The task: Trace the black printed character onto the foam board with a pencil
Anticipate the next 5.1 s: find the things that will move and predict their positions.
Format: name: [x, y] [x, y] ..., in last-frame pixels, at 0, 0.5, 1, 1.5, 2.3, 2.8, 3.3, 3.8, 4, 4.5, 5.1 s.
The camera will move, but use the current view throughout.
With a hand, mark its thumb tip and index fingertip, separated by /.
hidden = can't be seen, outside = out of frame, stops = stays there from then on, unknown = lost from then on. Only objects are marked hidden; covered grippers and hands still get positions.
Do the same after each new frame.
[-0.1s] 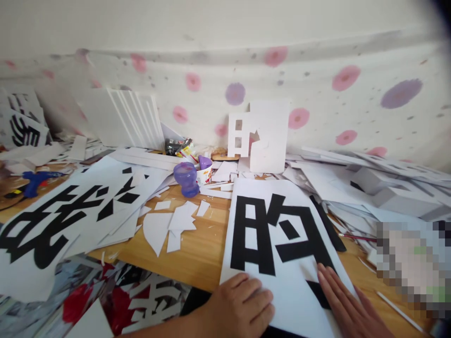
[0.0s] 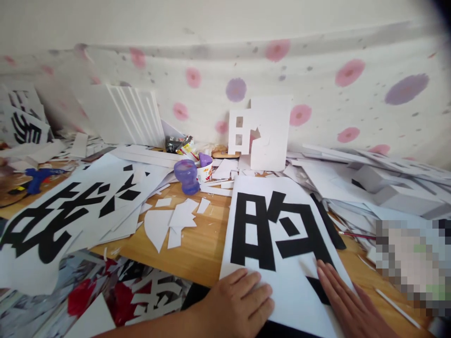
left hand: [265, 313]/[271, 304] [241, 302]/[261, 295] [243, 311]/[260, 299] outside/[306, 292] [280, 321]/[299, 287] [278, 292]/[287, 255] [269, 218]/[272, 200] [280, 242]/[284, 218] outside/[310, 307] [288, 333]/[303, 303] [292, 335]/[303, 300]
right hand: [341, 318]/[321, 280] [320, 313]/[308, 273] [317, 317]/[307, 273] [314, 319]/[305, 273] [284, 334]/[285, 260] [301, 328]/[302, 259] [297, 306]/[300, 259] [297, 327]/[303, 261] [296, 321]/[301, 262] [298, 317]/[301, 262] [298, 325]/[296, 337]

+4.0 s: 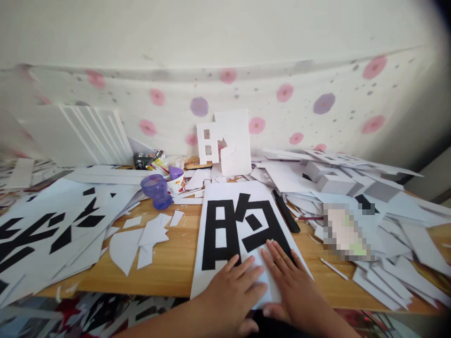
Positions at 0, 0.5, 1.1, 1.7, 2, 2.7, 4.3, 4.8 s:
left hand: [264, 337]/[270, 289] [255, 319]/[266, 288] [256, 320]/[266, 285] [247, 305]/[265, 286] [250, 305]/[267, 284] [262, 309]/[260, 307] unknown
right hand: [264, 308]/[263, 253] [265, 303]/[264, 253] [258, 307]/[259, 321] [310, 302]/[321, 318] [336, 303]/[342, 313] [272, 306]/[280, 309] [267, 309]/[276, 308] [272, 301]/[262, 295]

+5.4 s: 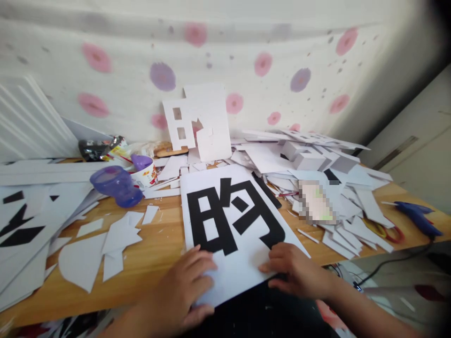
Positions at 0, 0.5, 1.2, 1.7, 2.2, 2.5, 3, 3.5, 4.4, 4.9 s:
red and black pencil with eraser: [288, 194] [288, 194] [275, 195] [262, 195] [207, 185] [210, 183] [214, 185] [210, 192] stops
left hand: [215, 306]/[219, 287] [232, 257]/[242, 225] [234, 256]/[242, 224] [237, 261]/[242, 224] [236, 262]/[239, 220] [228, 239]/[229, 222] [186, 202]/[182, 194] [184, 202]/[183, 197] [184, 200]/[189, 198] [186, 199]/[189, 199]
right hand: [269, 291]/[262, 279] [264, 278]/[258, 271] [291, 189]/[287, 189] [252, 194]/[250, 198] [198, 180]/[200, 187] [202, 180]/[199, 185] [199, 183]/[199, 189] [193, 195]/[200, 195] [194, 197]/[199, 197] [195, 198]/[199, 198]

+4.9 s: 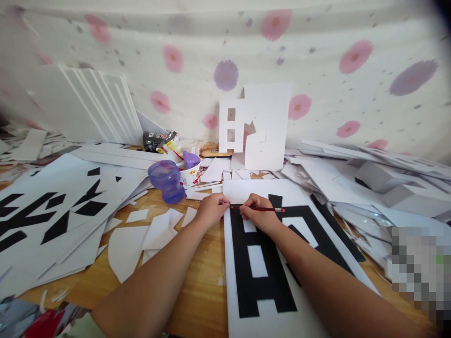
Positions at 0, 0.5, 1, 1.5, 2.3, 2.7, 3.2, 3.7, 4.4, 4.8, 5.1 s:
red and black pencil with eraser: [258, 208] [260, 209] [260, 208] [260, 209] [250, 235] [250, 245] [248, 249] [247, 249] [248, 259] [249, 266] [252, 278]
left hand: [227, 205]/[230, 205] [231, 207]/[229, 204] [227, 204]/[230, 204] [232, 208]/[229, 204] [231, 208]/[229, 205] [232, 208]/[229, 205] [232, 217]/[228, 207] stops
right hand: [241, 208]/[246, 210] [244, 210]/[248, 212] [243, 209]/[248, 210] [245, 211]/[249, 213] [239, 225]/[244, 233] [238, 231]/[243, 239] [237, 232]/[239, 243] [237, 232]/[240, 241] [238, 240]/[241, 251] [239, 246]/[243, 258] [241, 255]/[245, 269]

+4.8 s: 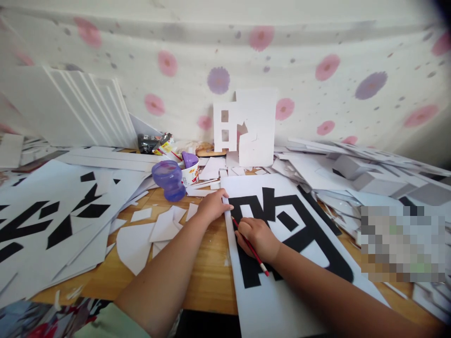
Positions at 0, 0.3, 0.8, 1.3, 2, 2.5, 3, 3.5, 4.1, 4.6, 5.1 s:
red and black pencil with eraser: [250, 247] [254, 255] [257, 268] [260, 282] [270, 306] outside outside outside [312, 301] [311, 313] [318, 323]
left hand: [231, 208]/[227, 199] [231, 207]/[227, 199] [231, 208]/[227, 200] [231, 207]/[227, 200] [232, 207]/[228, 199] [232, 207]/[228, 199] [232, 207]/[228, 199] [233, 207]/[229, 200] [233, 205]/[229, 199] [244, 275]/[240, 263] [245, 282]/[241, 265]
right hand: [240, 231]/[244, 241] [243, 239]/[247, 249] [244, 247]/[250, 261] [248, 259]/[251, 273] [254, 278]/[258, 294] [259, 301]/[265, 321] [267, 327]/outside [273, 335]/outside [269, 292]/[274, 295] [268, 297]/[273, 305] [270, 297]/[277, 310]

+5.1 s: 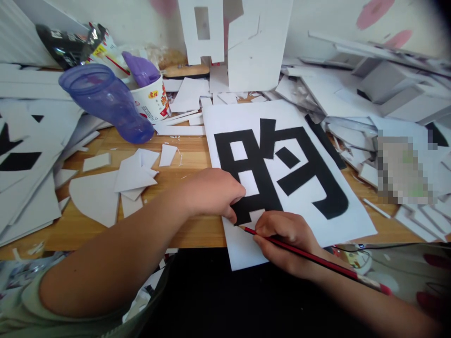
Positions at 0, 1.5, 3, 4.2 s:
red and black pencil with eraser: [312, 257] [329, 244] [329, 249] [343, 249]
left hand: [232, 221]/[227, 208] [233, 219]/[228, 206] [238, 214]/[233, 211] [234, 207]/[255, 216]
right hand: [259, 236]/[266, 247] [270, 221]/[277, 232] [270, 222]/[274, 232] [281, 216]/[282, 228]

